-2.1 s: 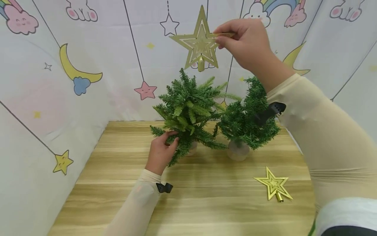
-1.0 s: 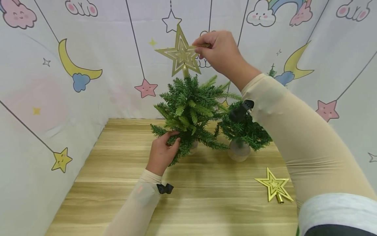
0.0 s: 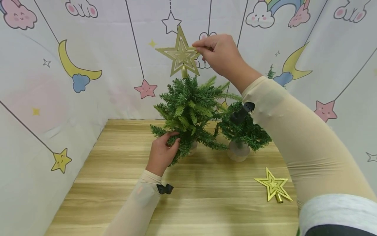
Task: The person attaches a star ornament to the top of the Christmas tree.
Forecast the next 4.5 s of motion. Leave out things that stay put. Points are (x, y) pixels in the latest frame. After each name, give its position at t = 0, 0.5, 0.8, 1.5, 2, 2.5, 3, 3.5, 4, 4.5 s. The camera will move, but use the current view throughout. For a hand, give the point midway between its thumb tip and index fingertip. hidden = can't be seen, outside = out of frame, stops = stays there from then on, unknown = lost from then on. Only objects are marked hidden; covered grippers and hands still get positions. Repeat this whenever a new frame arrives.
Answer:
gold star tree topper: (273, 185) (273, 185) (273, 185) (273, 185) (273, 185) (275, 185) (279, 190) (310, 141) (328, 43) (279, 41)
left hand: (177, 135) (177, 135) (177, 135) (191, 145) (238, 138) (243, 129) (242, 134) stops
right hand: (191, 50) (192, 49) (195, 48) (273, 91) (272, 166) (269, 183) (277, 185) (311, 139) (333, 40) (282, 37)

